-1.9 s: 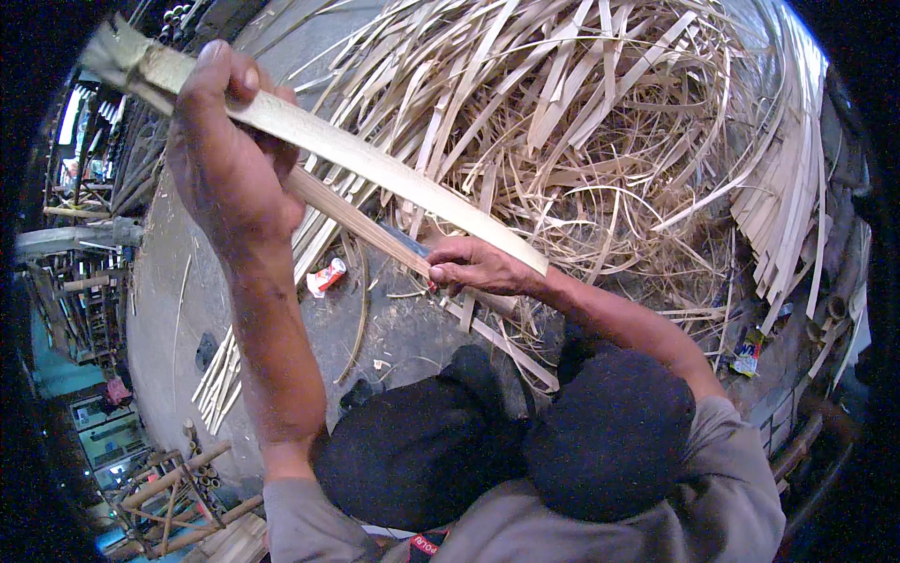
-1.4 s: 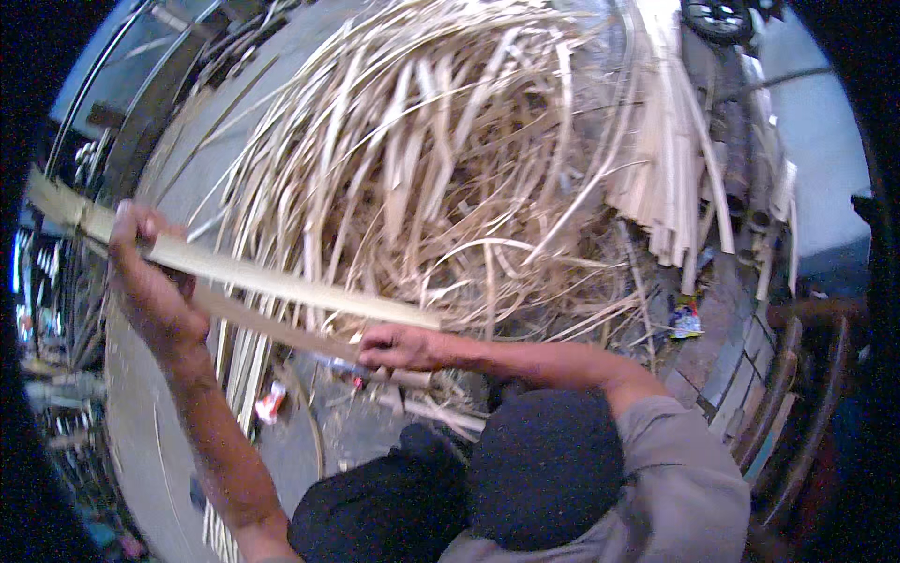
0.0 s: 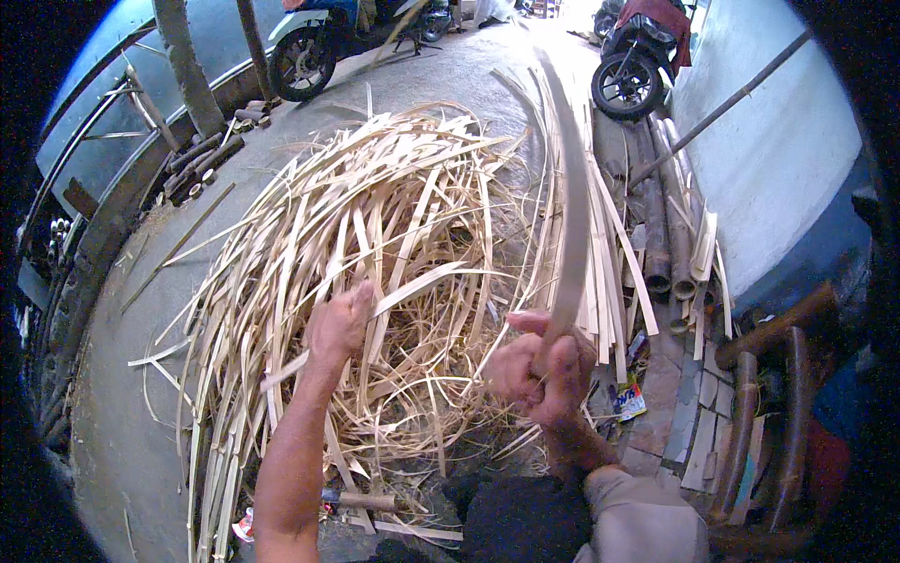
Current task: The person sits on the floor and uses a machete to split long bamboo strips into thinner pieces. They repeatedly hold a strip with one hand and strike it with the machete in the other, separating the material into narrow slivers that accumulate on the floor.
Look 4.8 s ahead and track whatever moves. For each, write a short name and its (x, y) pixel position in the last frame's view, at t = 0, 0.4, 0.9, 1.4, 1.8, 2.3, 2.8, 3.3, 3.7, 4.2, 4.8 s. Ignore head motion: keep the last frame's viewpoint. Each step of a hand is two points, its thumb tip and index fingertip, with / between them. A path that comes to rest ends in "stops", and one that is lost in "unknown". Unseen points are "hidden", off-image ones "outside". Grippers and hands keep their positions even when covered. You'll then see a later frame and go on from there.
thin flat bamboo strip: (574, 204) (548, 214) (588, 230) (616, 234) (617, 263) (615, 259) (628, 244) (624, 250) (614, 249) (621, 211) (539, 214)
long pale bamboo strip: (429, 279) (356, 328) (360, 338) (359, 344) (360, 346) (354, 349) (354, 351) (357, 350) (354, 353) (342, 350) (357, 380)
left hand: (368, 284)/(355, 314) (290, 344)/(290, 369) (291, 360)/(285, 382) (288, 367)/(283, 382) (289, 367)/(282, 383) (290, 368)/(284, 383) (291, 370)/(285, 383) (289, 372)/(283, 387) (289, 373)/(281, 390) (226, 357)/(233, 380) (257, 392)/(248, 409)
right hand: (561, 336)/(494, 314) (552, 309)/(536, 311) (602, 315)/(592, 321) (632, 317)/(626, 331) (630, 334)/(632, 345) (630, 339)/(633, 343) (635, 324)/(636, 332) (626, 321)/(628, 328) (622, 315)/(620, 331) (615, 294)/(616, 310) (534, 307)/(532, 323)

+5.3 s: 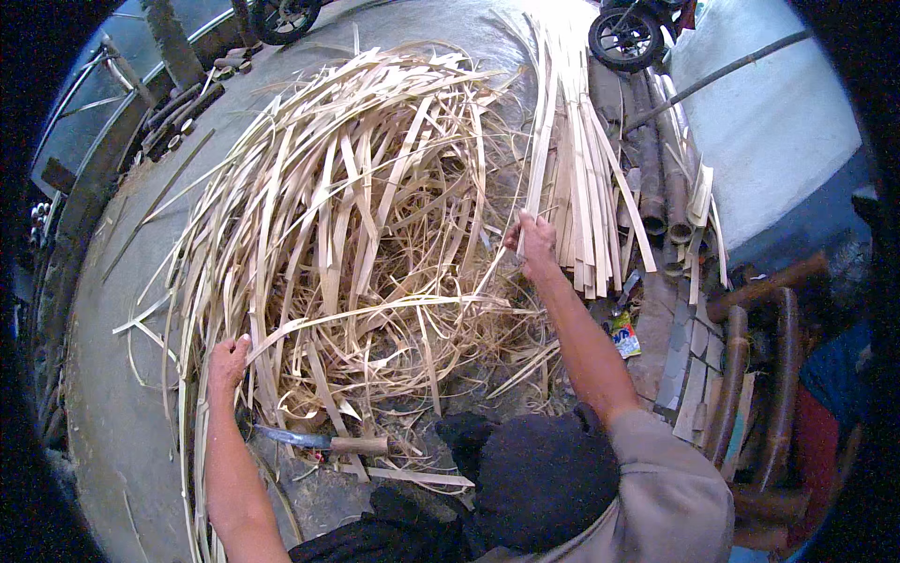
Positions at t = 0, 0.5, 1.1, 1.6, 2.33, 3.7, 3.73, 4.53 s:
thin flat bamboo strip: (541, 134) (538, 154) (524, 178) (573, 168) (583, 166) (621, 166) (620, 166) (607, 169)
long pale bamboo strip: (345, 314) (355, 355) hidden hidden hidden hidden hidden hidden
left hand: (246, 337)/(240, 356) (253, 339)/(244, 356) (261, 317)/(256, 334) (252, 346)/(243, 362) stops
right hand: (519, 213)/(516, 225) (521, 244)/(530, 243) (496, 262)/(496, 277) (550, 245)/(541, 252) (557, 245)/(556, 253) (621, 243)/(621, 248) (619, 245)/(619, 251) (612, 258)/(614, 262)

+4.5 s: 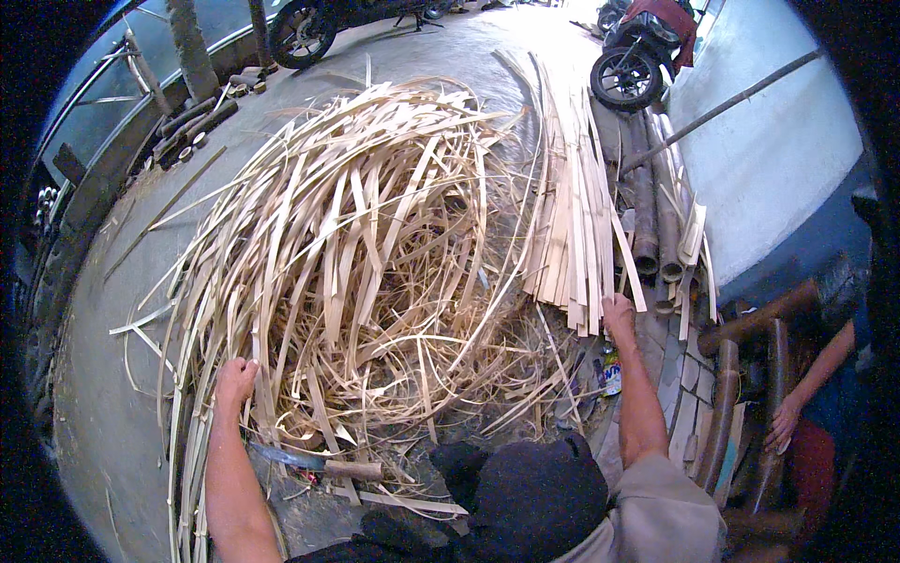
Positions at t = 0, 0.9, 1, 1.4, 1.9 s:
thin flat bamboo strip: (603, 211) (609, 216) (619, 206) (601, 220) (576, 231)
right hand: (605, 297)/(608, 301) (614, 287)/(610, 290) (621, 279)/(618, 283) (603, 294)/(603, 302) (537, 307)/(547, 313)

